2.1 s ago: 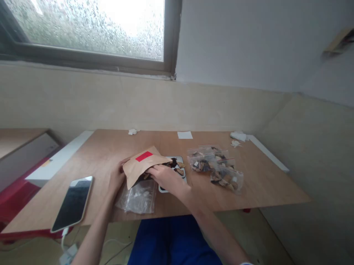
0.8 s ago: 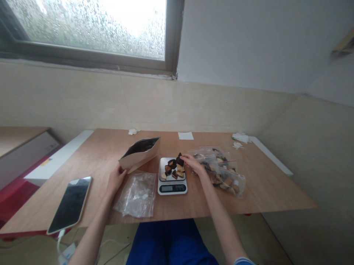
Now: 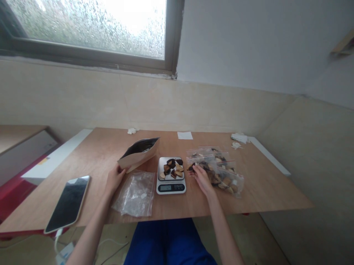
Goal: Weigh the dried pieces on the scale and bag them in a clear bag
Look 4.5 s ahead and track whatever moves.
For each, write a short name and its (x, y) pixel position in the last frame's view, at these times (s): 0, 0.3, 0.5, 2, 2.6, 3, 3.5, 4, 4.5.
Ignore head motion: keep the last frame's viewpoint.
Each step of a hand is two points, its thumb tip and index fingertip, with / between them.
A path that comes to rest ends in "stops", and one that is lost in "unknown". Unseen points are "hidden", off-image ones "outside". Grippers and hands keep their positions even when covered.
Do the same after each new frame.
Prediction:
brown kraft paper pouch: (139, 155) (139, 155) (139, 154) (140, 154) (133, 146) stops
dark dried piece: (191, 169) (190, 175) (184, 172) (190, 179) (197, 185) (197, 186) (182, 183) (171, 178) (161, 162)
small tan dried piece: hidden hidden hidden hidden hidden hidden hidden (179, 181) (197, 189)
left hand: (128, 167)/(126, 167) (128, 167)/(126, 166) (128, 166)/(126, 165) (127, 167)/(126, 166) (128, 165)/(124, 167) (127, 165)/(122, 162) (160, 182)/(158, 174) (169, 180)/(167, 175) (162, 161)/(161, 161)
right hand: (193, 166)/(192, 168) (191, 171)/(191, 174) (182, 168)/(183, 171) (191, 173)/(189, 175) (198, 182)/(198, 182) (198, 183)/(198, 182) (182, 182)/(183, 179) (181, 180)/(180, 179) (199, 186)/(195, 184)

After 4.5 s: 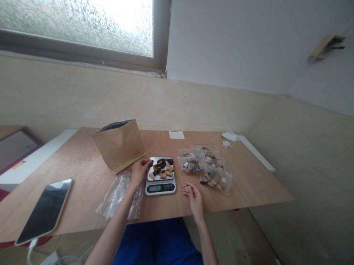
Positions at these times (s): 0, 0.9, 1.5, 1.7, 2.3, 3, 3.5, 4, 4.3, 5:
clear zip bag: (121, 197) (121, 197) (121, 197) (124, 193) (126, 190) (131, 184) (134, 182) (134, 182) (134, 183) (135, 187)
bunch of brown and tan dried pieces: (162, 169) (162, 169) (162, 169) (162, 169) (162, 169) (162, 169) (162, 169) (160, 168) (159, 168) (152, 170)
small tan dried piece: (186, 188) (185, 179) (184, 176) (185, 177) stops
left hand: (153, 161)/(152, 161) (138, 202)/(137, 189) (137, 198)/(141, 190) (140, 195)/(139, 191) (138, 194)/(137, 196) (128, 178)/(125, 185) (134, 172)/(132, 177) (133, 171)/(131, 176) (132, 172)/(131, 177) (134, 173)/(134, 178)
right hand: (189, 185)/(185, 183) (183, 178)/(184, 175) (184, 179)/(182, 173) (185, 179)/(184, 172) (145, 194)/(145, 192) (164, 176)/(162, 171) (163, 176)/(164, 169) (165, 170)/(165, 167) (169, 165)/(169, 165) (137, 166)/(139, 171)

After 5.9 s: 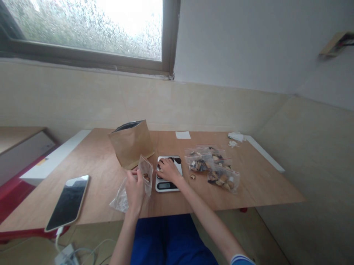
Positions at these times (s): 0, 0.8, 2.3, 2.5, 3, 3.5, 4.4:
bunch of brown and tan dried pieces: (163, 168) (169, 162) (169, 166) (170, 163) (154, 168) (153, 174) (152, 175)
right hand: (155, 170)/(158, 165) (168, 148)/(166, 150) (163, 166)/(166, 166) (165, 163)/(168, 164) (156, 151)/(155, 157) (152, 163)/(150, 170) (172, 168)/(174, 163)

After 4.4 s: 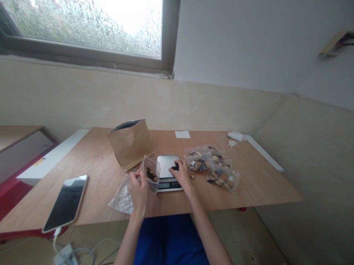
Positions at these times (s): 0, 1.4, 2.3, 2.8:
clear zip bag: (151, 175) (152, 178) (163, 178) (165, 177)
bunch of brown and tan dried pieces: (152, 175) (153, 176) (163, 179) (165, 179)
left hand: (142, 171)/(142, 177) (142, 171)/(142, 177) (147, 168)/(147, 166) (144, 168)/(146, 168)
right hand: (171, 168)/(173, 162) (153, 163)/(148, 159) (174, 168)/(174, 169) (184, 165)/(179, 167)

